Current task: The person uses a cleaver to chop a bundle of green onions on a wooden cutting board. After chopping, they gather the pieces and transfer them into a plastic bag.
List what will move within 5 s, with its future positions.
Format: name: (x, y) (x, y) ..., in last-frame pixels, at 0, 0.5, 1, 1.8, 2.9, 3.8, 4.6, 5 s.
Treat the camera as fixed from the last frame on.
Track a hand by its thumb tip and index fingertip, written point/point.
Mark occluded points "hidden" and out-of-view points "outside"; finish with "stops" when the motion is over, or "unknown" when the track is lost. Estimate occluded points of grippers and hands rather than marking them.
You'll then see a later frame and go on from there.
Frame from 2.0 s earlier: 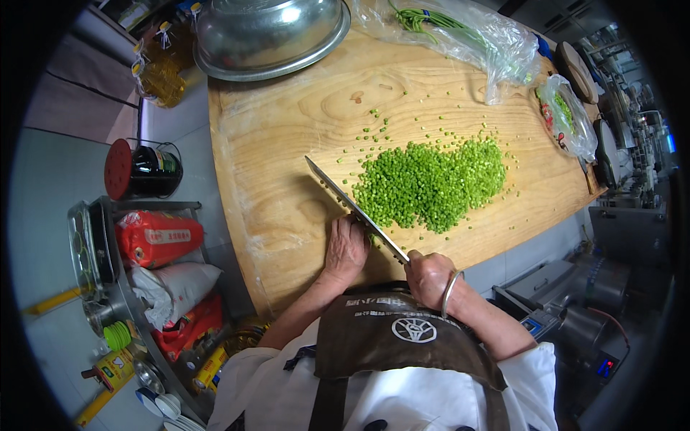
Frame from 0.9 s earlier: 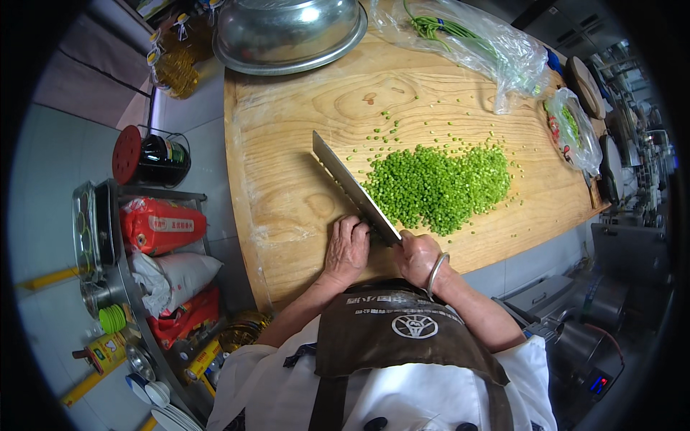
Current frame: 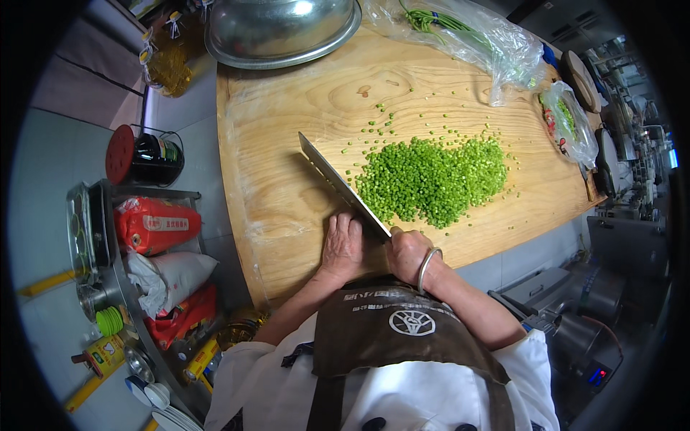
steel cleaver with wooden handle: (346, 190) (347, 189) (346, 188) (346, 188) (353, 211) (342, 196) (335, 197) (337, 195)
right hand: (388, 244)/(395, 245) (392, 244)/(395, 242) (392, 246)/(395, 242) (390, 243)/(396, 241) (407, 265)/(415, 265) (396, 250)/(400, 247) (384, 244)/(391, 243) (390, 246)/(395, 242)

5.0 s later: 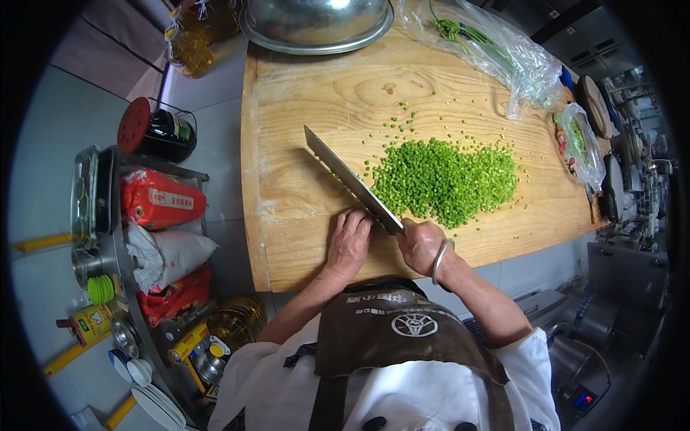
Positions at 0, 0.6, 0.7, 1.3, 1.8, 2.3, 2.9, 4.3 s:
steel cleaver with wooden handle: (353, 183) (349, 189) (352, 182) (348, 197) (353, 204) (345, 185) (348, 188) (342, 192)
short bunch of green onion stalks: (372, 221) (368, 220) (369, 219) (363, 221) (361, 221) (361, 225) (362, 225) (357, 232)
left hand: (366, 230)/(370, 220) (364, 232)/(367, 224) (365, 231)/(367, 223) (362, 236)/(364, 227) (362, 236)/(364, 226) (357, 233)/(357, 223) (357, 238)/(361, 228) (354, 247)/(355, 233)
right hand: (400, 239)/(405, 235) (400, 244)/(404, 241) (399, 242)/(402, 237) (401, 251)/(403, 248) (402, 256)/(409, 256) (388, 240)/(391, 238) (393, 247)/(398, 245) (384, 247)/(387, 245)

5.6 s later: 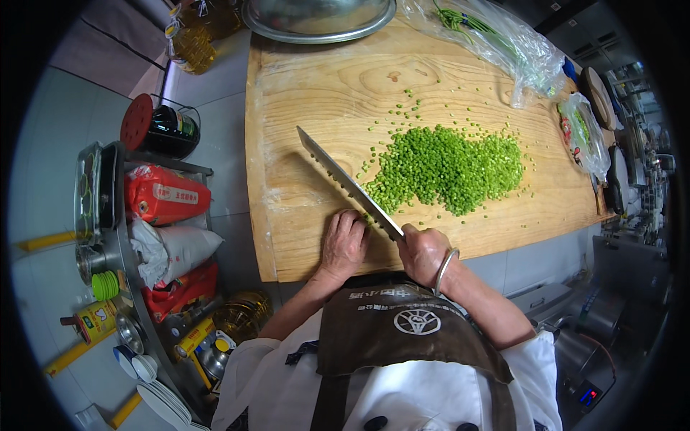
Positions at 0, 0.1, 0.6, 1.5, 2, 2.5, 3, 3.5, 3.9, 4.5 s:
steel cleaver with wooden handle: (350, 185) (348, 193) (348, 191) (345, 203) (347, 187) (356, 187) (357, 191) (362, 189) (356, 199) (351, 195)
left hand: (366, 231)/(366, 222) (365, 231)/(365, 222) (363, 232)/(365, 224) (357, 235)/(360, 225) (351, 231)/(351, 224) (357, 230)/(357, 220) (350, 233)/(353, 228) (357, 230)/(358, 223) (360, 234)/(361, 227) (360, 238)/(363, 231)
right hand: (400, 242)/(407, 242) (401, 246)/(408, 247) (397, 242)/(404, 242) (397, 256)/(404, 255) (396, 248)/(401, 245) (400, 255)/(406, 251) (401, 256)/(408, 253) (405, 255)/(412, 252) (403, 262)/(409, 260) (394, 253)/(401, 254)

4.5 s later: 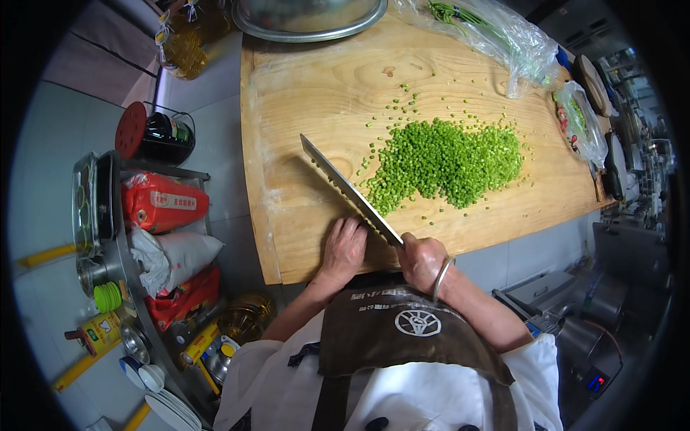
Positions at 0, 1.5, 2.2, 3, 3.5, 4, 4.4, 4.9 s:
steel cleaver with wooden handle: (351, 193) (352, 200) (341, 205) (339, 193) (337, 194) (332, 198) (329, 203) (323, 193)
left hand: (362, 236)/(365, 228) (364, 234)/(363, 230) (357, 239)/(360, 231) (349, 229)/(350, 225) (353, 236)/(354, 230) (349, 236)/(351, 231) stops
right hand: (398, 249)/(405, 249) (404, 253)/(411, 252) (399, 254)/(404, 250) (391, 242)/(396, 240) (390, 244)/(397, 243) (388, 255)/(395, 251) (391, 260)/(391, 254) (381, 249)/(382, 246)

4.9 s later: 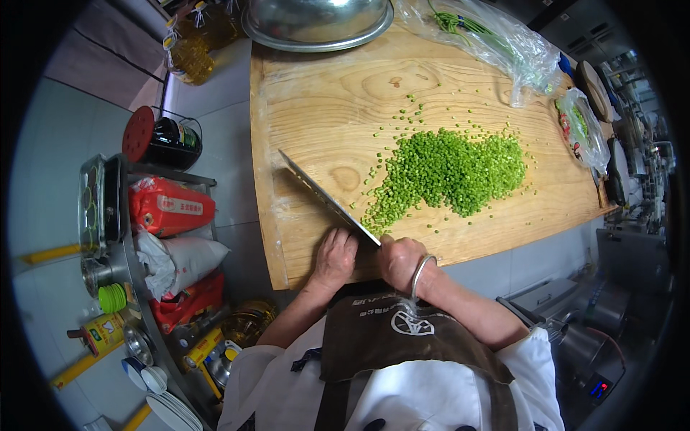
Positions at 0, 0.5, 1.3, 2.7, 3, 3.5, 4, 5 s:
steel cleaver with wooden handle: (331, 201) (379, 209) (415, 199) (500, 177) (492, 188) (483, 218) (490, 280) (504, 261)
pile of chopped green onions: (450, 170) (450, 170) (464, 168) (454, 163) (454, 163) (466, 165) (462, 171) (476, 161)
left hand: (353, 245)/(354, 239) (346, 209)/(317, 162) (445, 195)/(444, 143) (444, 246)/(469, 200) (456, 239)/(484, 197) (456, 179)/(455, 140) (377, 243)/(394, 192) (489, 195)/(495, 162)
right hand: (388, 257)/(389, 254) (444, 236)/(445, 234) (455, 221)/(463, 224) (483, 232)/(481, 233) (475, 247)/(474, 247) (473, 278)/(472, 281) (471, 320)/(468, 324) (483, 301)/(481, 303)

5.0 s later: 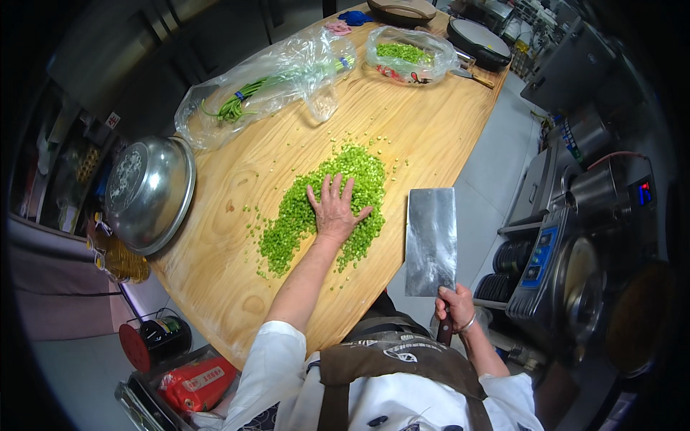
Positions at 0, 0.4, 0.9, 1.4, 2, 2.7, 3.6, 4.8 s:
steel cleaver with wooden handle: (431, 242) (435, 229) (454, 221) (431, 208) (431, 190) (434, 189) (431, 184) (428, 198)
pile of chopped green onions: (326, 205) (332, 203) (337, 200) (350, 187) (345, 180) (348, 179) (381, 154) (385, 141)
left hand: (369, 208)/(349, 180) (364, 180)/(356, 161) (368, 267)/(344, 223) (403, 204)/(390, 162) (396, 175)/(390, 155) (326, 247)/(293, 205) (390, 178)/(363, 140) (420, 189)/(394, 150)
right hand: (441, 290)/(441, 292) (447, 275)/(449, 279) (461, 262)/(463, 264) (438, 250)/(439, 253) (433, 228)/(435, 233) (440, 226)/(441, 229) (432, 221)/(432, 225) (431, 236)/(433, 239)

